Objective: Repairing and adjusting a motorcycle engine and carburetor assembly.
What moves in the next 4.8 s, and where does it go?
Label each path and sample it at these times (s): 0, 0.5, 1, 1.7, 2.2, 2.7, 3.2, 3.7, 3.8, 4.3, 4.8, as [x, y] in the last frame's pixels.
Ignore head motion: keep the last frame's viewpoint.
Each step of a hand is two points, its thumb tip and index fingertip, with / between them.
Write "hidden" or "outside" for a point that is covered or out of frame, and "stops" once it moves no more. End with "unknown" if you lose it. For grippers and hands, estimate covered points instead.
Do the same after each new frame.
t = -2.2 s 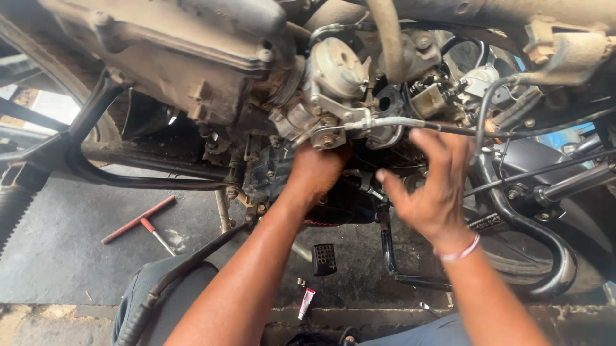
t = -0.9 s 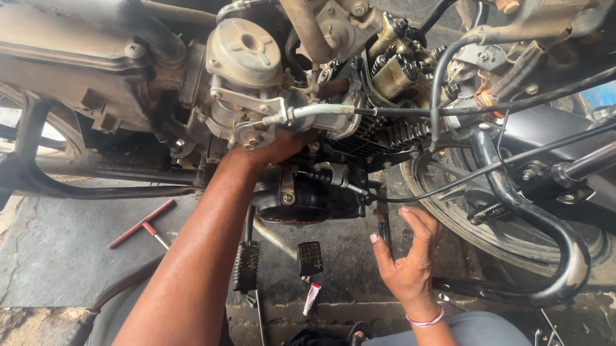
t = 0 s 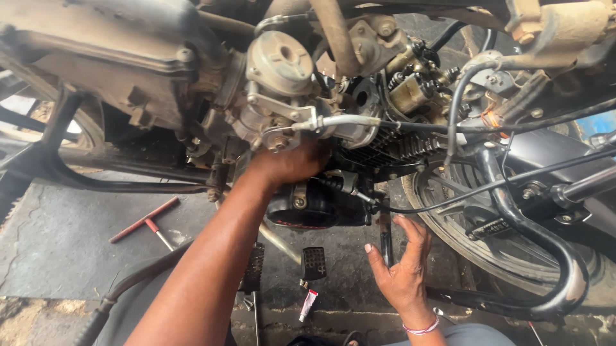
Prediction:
black patterned cloth rag: [310, 342] [310, 342] [321, 331] [338, 314] [348, 320] [298, 296] stops
grey metal intake manifold: [352, 131] [352, 131] [352, 131] [352, 131] [352, 131] [352, 131] [357, 114] [355, 114] [357, 116] [356, 98] [360, 88]
left hand: [323, 156]/[322, 140] [316, 217]/[301, 178] outside/[326, 321] [341, 341]/[337, 323] [336, 332]/[338, 325] [345, 223]/[326, 187] [347, 121]/[336, 106] [350, 128]/[340, 112] [349, 127]/[338, 113] [353, 105]/[334, 91] [354, 94]/[332, 84]
right hand: [367, 247]/[399, 218] [363, 256]/[377, 233] outside [353, 325]/[344, 312] [344, 329]/[341, 317] [323, 332]/[321, 312] [365, 136]/[381, 125] [371, 129]/[377, 124] [371, 125]/[378, 122] [368, 113]/[386, 121] [369, 108]/[392, 124]

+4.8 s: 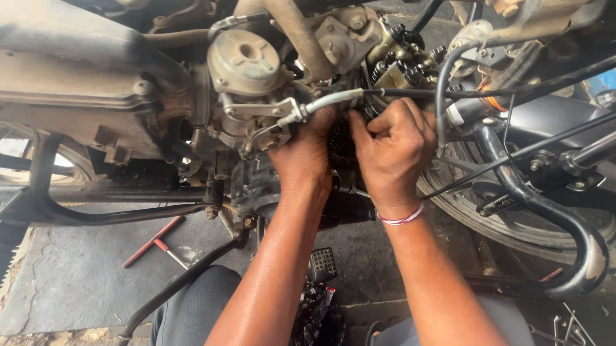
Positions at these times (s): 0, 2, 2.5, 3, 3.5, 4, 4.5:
black patterned cloth rag: [316, 313] [313, 283] outside outside hidden hidden hidden
grey metal intake manifold: [337, 98] hidden hidden hidden [267, 152] [270, 152] [315, 116]
right hand: [352, 115]/[377, 132] [305, 297]/[296, 276] outside [256, 267]/[255, 260] [247, 223]/[245, 216] unknown

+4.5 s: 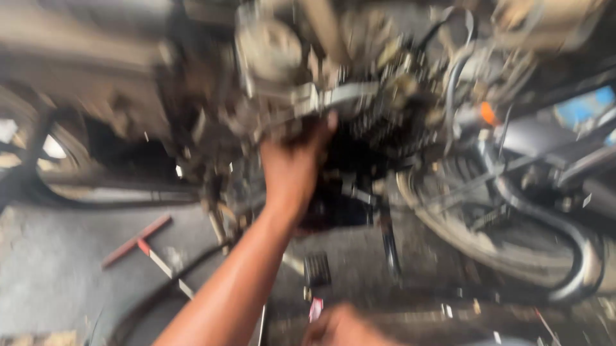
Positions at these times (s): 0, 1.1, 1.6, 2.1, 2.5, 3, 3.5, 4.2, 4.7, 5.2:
grey metal intake manifold: [348, 100] [342, 87] [333, 84] [334, 85] [334, 80] [338, 82] [352, 83] [356, 85] [358, 86] [358, 94]
left hand: [329, 126]/[322, 133] [330, 96]/[314, 90] [327, 96]/[308, 87] [329, 96]/[311, 87] [333, 93]/[315, 84] [334, 94]/[316, 86] [340, 93]/[318, 87] [341, 94]/[321, 95] [345, 98]/[327, 93] [358, 85]/[339, 75]
right hand: [318, 338]/[313, 331] [358, 76]/[361, 71] [344, 69]/[338, 68] [360, 67]/[352, 72] [359, 80]/[351, 77] [357, 84]/[350, 68] [345, 188]/[357, 178] [336, 123]/[338, 111] [335, 107]/[339, 109] [366, 157]/[375, 169]

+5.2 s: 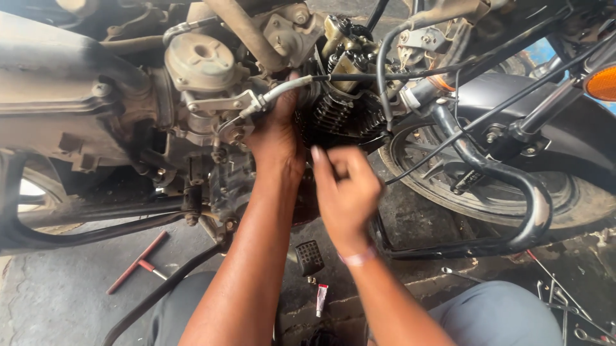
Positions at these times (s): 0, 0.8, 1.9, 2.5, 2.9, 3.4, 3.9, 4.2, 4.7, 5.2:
grey metal intake manifold: [300, 92] [301, 91] [299, 92] [298, 91] [295, 94] [297, 90] [287, 89] [290, 97] [289, 95] [283, 96]
left hand: [296, 84]/[278, 77] [301, 72]/[280, 69] [297, 72]/[283, 72] [298, 74]/[281, 73] [296, 76]/[278, 76] [297, 76]/[272, 72] [293, 81]/[265, 80] [292, 82]/[262, 83] [292, 86]/[269, 83] [290, 88]/[266, 84]
right hand: [318, 152]/[328, 162] [385, 228]/[395, 228] [390, 225]/[397, 226] [390, 229]/[399, 229] [387, 232]/[396, 233] [390, 234]/[399, 234] [387, 238]/[398, 239] [387, 244]/[397, 242] [385, 245]/[395, 244] [389, 241]/[399, 240]

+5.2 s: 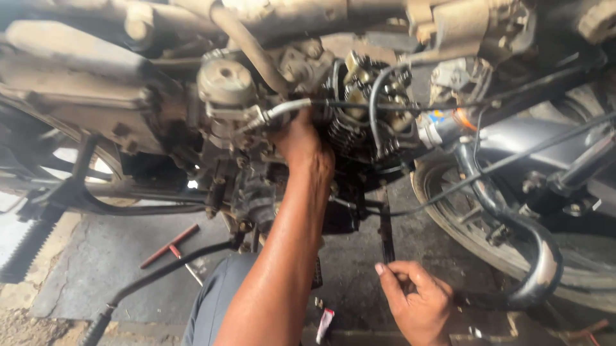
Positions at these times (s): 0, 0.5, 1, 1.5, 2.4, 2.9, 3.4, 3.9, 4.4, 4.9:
left hand: [309, 103]/[290, 97] [310, 90]/[290, 84] [311, 90]/[292, 85] [314, 97]/[293, 90] [318, 95]/[296, 87] [314, 95]/[291, 89] [316, 97]/[294, 91] [319, 97]/[298, 91] [318, 95]/[295, 87] [319, 98]/[297, 93]
right hand: [380, 266]/[390, 268] [438, 284]/[450, 285] [508, 261]/[568, 265] [497, 269]/[566, 264] [500, 269]/[573, 262] [495, 271]/[571, 263] [500, 269]/[567, 264] [504, 268]/[575, 261] [506, 269]/[574, 264] [504, 272]/[569, 270]

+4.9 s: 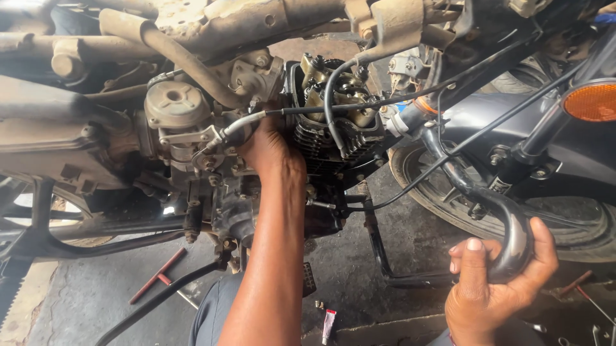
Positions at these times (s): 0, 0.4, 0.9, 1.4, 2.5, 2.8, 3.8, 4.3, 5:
left hand: [273, 103]/[252, 101] [273, 101]/[255, 98] [274, 106]/[254, 102] [263, 137]/[255, 128] [274, 128]/[274, 129] [276, 132]/[272, 125] [262, 131]/[268, 139] [266, 126]/[262, 120] [262, 129]/[258, 127]
right hand: [473, 243]/[530, 230] [471, 240]/[527, 226] [476, 238]/[533, 222] [475, 239]/[526, 218] [484, 236]/[533, 219] [483, 234]/[537, 217] [479, 236]/[499, 240] [477, 237]/[488, 234] [474, 235]/[529, 218]

